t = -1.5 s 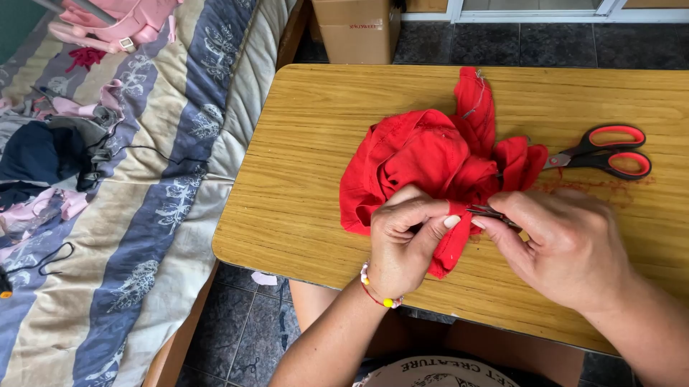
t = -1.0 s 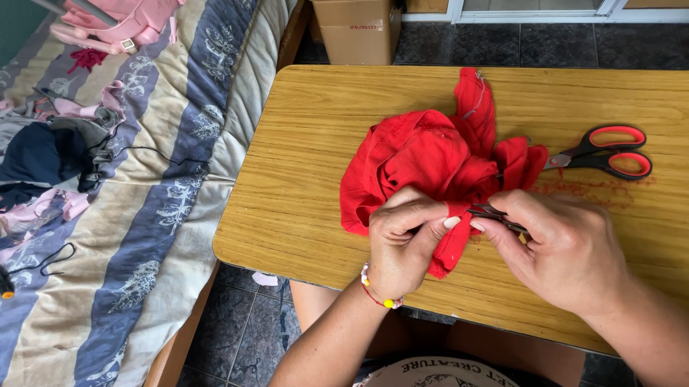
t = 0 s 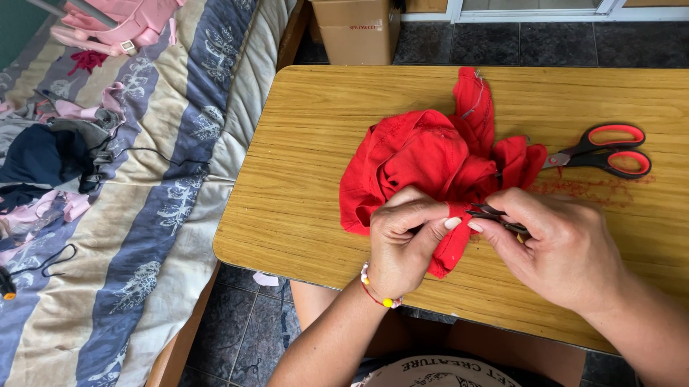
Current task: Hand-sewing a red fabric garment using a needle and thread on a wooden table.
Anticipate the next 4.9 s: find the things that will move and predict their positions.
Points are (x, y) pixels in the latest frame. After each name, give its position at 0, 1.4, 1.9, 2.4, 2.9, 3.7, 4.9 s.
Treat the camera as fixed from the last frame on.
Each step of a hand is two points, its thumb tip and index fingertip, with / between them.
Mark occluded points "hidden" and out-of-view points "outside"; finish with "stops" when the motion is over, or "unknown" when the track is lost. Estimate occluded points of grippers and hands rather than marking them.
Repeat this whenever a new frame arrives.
small metal thread snips: (500, 218) (535, 226) (546, 222) (523, 227) (539, 224) (499, 219) (496, 218)
left hand: (454, 216)/(459, 212) (461, 218)/(469, 216) (461, 216)/(471, 214) (476, 227)/(473, 222) (469, 223)/(470, 216) (460, 218)/(458, 213) (461, 222)/(460, 213)
right hand: (476, 225)/(489, 214) (481, 228)/(484, 197) (515, 198)/(504, 202) (492, 211)/(483, 213) (517, 203)/(502, 206) (478, 224)/(498, 221) (474, 219)/(509, 229)

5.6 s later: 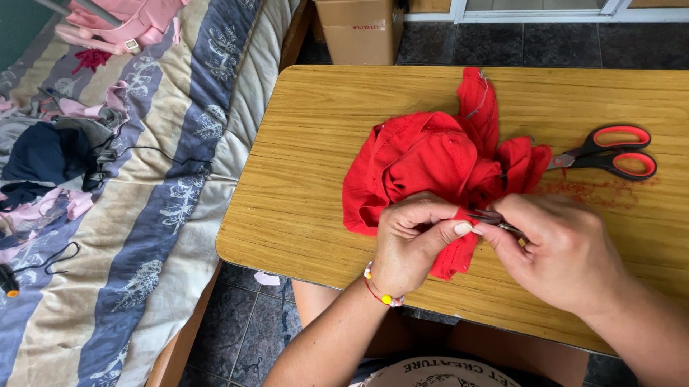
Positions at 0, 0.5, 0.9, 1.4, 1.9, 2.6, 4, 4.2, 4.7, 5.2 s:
small metal thread snips: (498, 221) (528, 227) (529, 223) (517, 219) (530, 208) (496, 216) stops
left hand: (469, 224)/(468, 220) (472, 221)/(477, 220) (470, 220)/(469, 215) (474, 224)/(465, 217) (469, 222)/(467, 213) (463, 219)/(459, 209) (462, 222)/(461, 218) (462, 223)/(461, 216) (460, 221)/(461, 218) (467, 227)/(468, 220)
right hand: (480, 226)/(502, 229) (495, 216)/(486, 213) (495, 212)/(492, 212) (478, 219)/(481, 223) (498, 200)/(501, 199) (478, 220)/(507, 227) (475, 225)/(506, 233) (478, 222)/(511, 234) (478, 223)/(506, 234) (480, 226)/(511, 237)

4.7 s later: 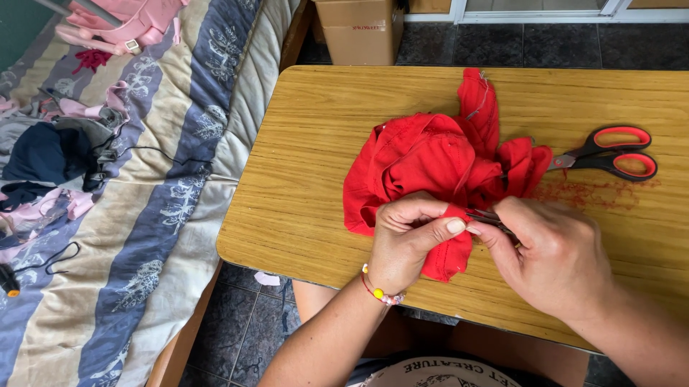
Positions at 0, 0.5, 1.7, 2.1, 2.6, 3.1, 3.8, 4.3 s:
small metal thread snips: (493, 219) (495, 220) (608, 184) (551, 232) (564, 200) (585, 179) (561, 219) (588, 209)
left hand: (461, 222)/(462, 219) (468, 228)/(469, 221) (458, 222)/(467, 216) (491, 253)/(503, 234) (467, 220)/(473, 217) (486, 247)/(488, 239) (485, 232)/(485, 225) (481, 228)/(480, 226)
right hand: (479, 224)/(507, 235) (481, 227)/(512, 238) (552, 162)/(558, 166) (511, 227)/(468, 210) (516, 207)/(512, 205) (531, 178)/(528, 184) (499, 226)/(490, 208) (533, 192)/(533, 195)

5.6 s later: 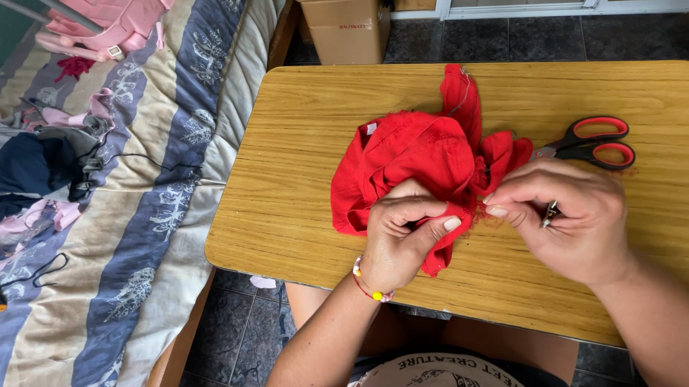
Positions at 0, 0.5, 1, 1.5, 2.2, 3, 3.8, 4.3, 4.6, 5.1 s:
small metal thread snips: (550, 213) (544, 161) (483, 209) (482, 208) (473, 210) (512, 238) (509, 243) (571, 201) (585, 203) (518, 210)
left hand: (457, 221)/(454, 213) (454, 217)/(454, 207) (447, 211)/(448, 203) (448, 212)/(447, 204) (452, 219)/(453, 210) (452, 216)/(455, 208) (459, 221)/(451, 215) (447, 213)/(459, 208) (457, 218)/(458, 207) (449, 207)/(455, 203)
right hand: (490, 200)/(490, 202) (502, 177)/(533, 148) (469, 210)/(483, 211) (467, 209)/(487, 213) (461, 216)/(479, 215) (474, 202)/(469, 204) (482, 195)/(485, 206) (547, 156)/(546, 157) (558, 157)/(558, 154) (471, 227)/(465, 206)

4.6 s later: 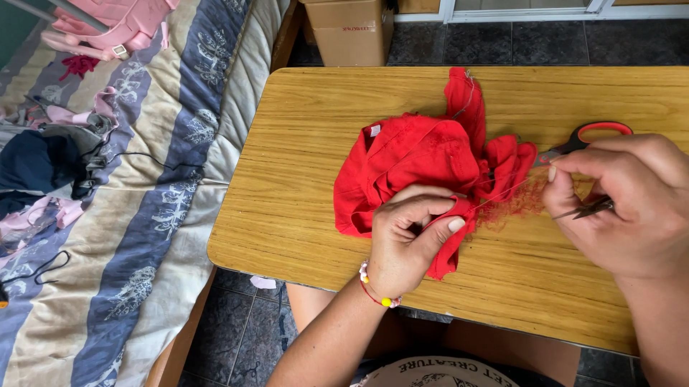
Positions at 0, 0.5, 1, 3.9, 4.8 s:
small metal thread snips: (590, 207) (522, 214) (525, 213) (683, 156) (533, 199)
left hand: (462, 221)/(462, 209) (453, 209)/(459, 206) (463, 217)/(466, 217) (431, 224)/(431, 230) (452, 241)/(456, 248)
right hand: (563, 161)/(563, 158) (474, 229)/(469, 209) (477, 222)/(475, 213) (590, 131)/(579, 123) (492, 186)/(485, 190)

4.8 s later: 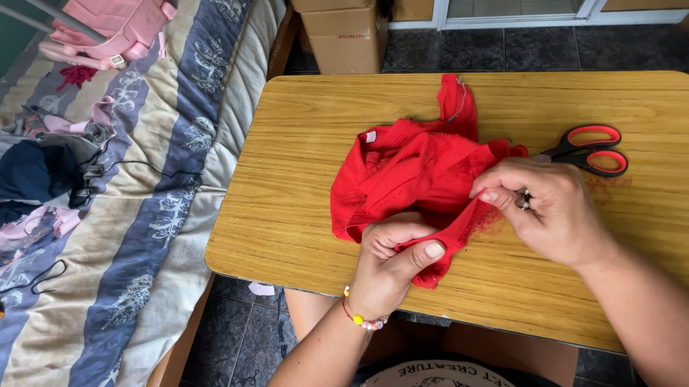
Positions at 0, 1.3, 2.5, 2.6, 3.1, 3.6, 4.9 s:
small metal thread snips: (523, 199) (540, 225) (515, 217) (525, 218) (531, 218) (544, 231) (472, 221)
left hand: (444, 240)/(449, 248) (446, 224)/(448, 232) (460, 238)/(462, 231) (454, 233)/(454, 224) (445, 227)/(450, 221) (451, 231)/(449, 220) (440, 226)/(443, 218)
right hand: (483, 187)/(477, 191) (501, 195)/(482, 181) (471, 213)/(476, 199) (482, 207)/(471, 191) (474, 212)/(472, 209) (507, 197)/(497, 200) (449, 225)/(492, 228)

